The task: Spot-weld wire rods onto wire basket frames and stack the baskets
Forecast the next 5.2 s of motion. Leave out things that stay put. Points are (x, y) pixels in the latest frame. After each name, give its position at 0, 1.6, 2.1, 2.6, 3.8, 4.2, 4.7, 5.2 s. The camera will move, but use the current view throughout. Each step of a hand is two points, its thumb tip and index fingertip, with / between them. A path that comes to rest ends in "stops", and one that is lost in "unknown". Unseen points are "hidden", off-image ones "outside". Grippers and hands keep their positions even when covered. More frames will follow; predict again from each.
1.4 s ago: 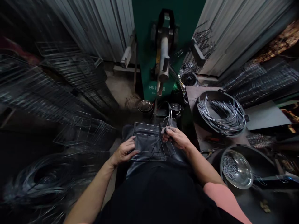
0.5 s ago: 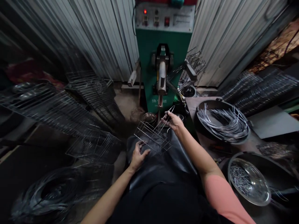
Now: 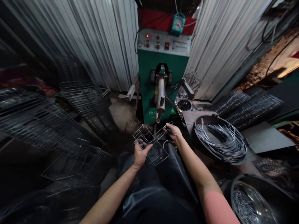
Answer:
wire basket with arched handle: (151, 144) (156, 133) (146, 148) (141, 156) (143, 152) (144, 147) (145, 142) (146, 141)
short wire piece: hidden hidden hidden hidden (162, 135) (161, 130) (160, 125) (163, 124)
left hand: (151, 144)/(143, 142) (155, 129)/(153, 130) (143, 151)/(142, 151) (137, 158)/(135, 158) (140, 153)/(138, 157) (142, 147)/(139, 150) (143, 140)/(140, 145) (143, 139)/(141, 143)
right hand: (165, 123)/(167, 124) (181, 129)/(181, 129) (239, 193)/(241, 198) unknown

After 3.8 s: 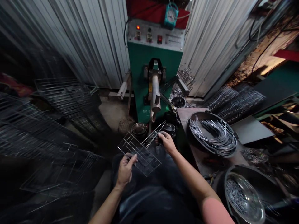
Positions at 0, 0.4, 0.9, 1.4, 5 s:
wire basket with arched handle: (140, 153) (140, 148) (141, 142) (141, 142) hidden
short wire piece: (158, 134) (157, 129) (156, 124) (159, 122) hidden
left hand: (136, 155)/(135, 159) (137, 148)/(135, 152) (139, 141)/(136, 146) (139, 140)/(136, 144) outside
right hand: (158, 133)/(158, 136) (157, 128)/(157, 132) (156, 123)/(157, 126) (159, 122)/(159, 125) unknown

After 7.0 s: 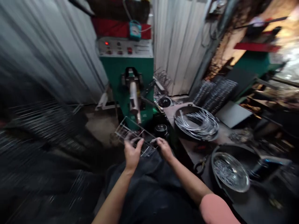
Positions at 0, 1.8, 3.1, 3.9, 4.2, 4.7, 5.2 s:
rectangular wire basket frame: (136, 137) (134, 139) (131, 136) (133, 132) (133, 132) (133, 132) (134, 135)
curved wire rods: hidden (205, 114) (148, 124) (147, 122) stops
left hand: (141, 139)/(134, 133) (134, 136)/(130, 136) (129, 130)/(128, 126) (132, 126)/(131, 124) stops
right hand: (158, 140)/(153, 143) (206, 100)/(204, 100) (153, 122)/(153, 123) (152, 120)/(152, 121) stops

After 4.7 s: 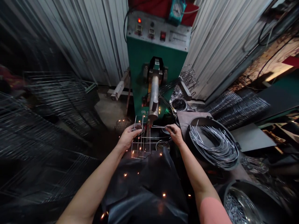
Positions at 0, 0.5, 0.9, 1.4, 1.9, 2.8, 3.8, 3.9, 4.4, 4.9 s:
rectangular wire basket frame: (142, 138) (142, 141) (142, 139) (143, 138) (143, 134) (142, 133) (118, 159) (115, 160) (125, 193) (138, 163)
curved wire rods: (159, 128) (159, 127) (165, 131) (159, 131) (157, 127) (157, 126) (161, 134) (160, 131) (162, 135) (167, 148)
left hand: (143, 130)/(141, 125) (143, 131)/(141, 126) (142, 130)/(141, 125) (143, 132)/(140, 126) (142, 130)/(138, 124) (142, 125)/(139, 121) (105, 152)/(106, 148) (100, 154)/(100, 153) (107, 178)/(110, 179) (117, 165)/(122, 167)
right hand: (166, 128)/(165, 128) (165, 127)/(164, 127) (180, 139)/(178, 137) (159, 132)/(158, 131) (160, 129)/(158, 129) (160, 125)/(159, 125) (180, 145)/(182, 134) (182, 147)/(185, 136) (162, 201)/(158, 199) (161, 174)/(156, 174)

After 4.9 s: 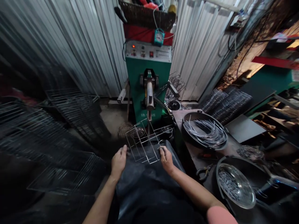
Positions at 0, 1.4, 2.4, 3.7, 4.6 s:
rectangular wire basket frame: (143, 143) (143, 130) (145, 126) (146, 129) (144, 125)
curved wire rods: (164, 130) (154, 125) (154, 121) (156, 121) (154, 119)
left hand: (128, 144)/(131, 148) (140, 127)/(136, 125) (143, 122)/(140, 120) stops
right hand: (161, 148)/(157, 150) (155, 123)/(156, 124) (154, 120)/(152, 121) (156, 120)/(156, 120) (155, 120)/(158, 122)

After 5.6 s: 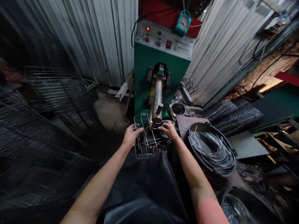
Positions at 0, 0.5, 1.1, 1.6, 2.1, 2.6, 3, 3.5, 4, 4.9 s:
rectangular wire basket frame: (145, 136) (144, 135) (125, 174) outside (137, 223) (141, 215) (145, 206) (145, 207) (146, 204) (148, 192)
curved wire rods: (159, 128) (158, 128) (162, 132) (148, 123) (148, 139) (151, 134) (152, 130) stops
left hand: (144, 128)/(139, 126) (143, 130)/(139, 126) (97, 156)/(103, 145) (126, 133)/(133, 122) (139, 144)/(144, 140) (143, 138)/(146, 136) (144, 132)/(146, 131) stops
right hand: (158, 127)/(160, 129) (157, 129)/(160, 131) (182, 154)/(177, 144) (160, 133)/(158, 128) (160, 146)/(155, 139) (160, 141)/(156, 136) (159, 134)/(156, 132) (158, 134)/(155, 132) (157, 133)/(156, 133) (157, 133)/(158, 136)

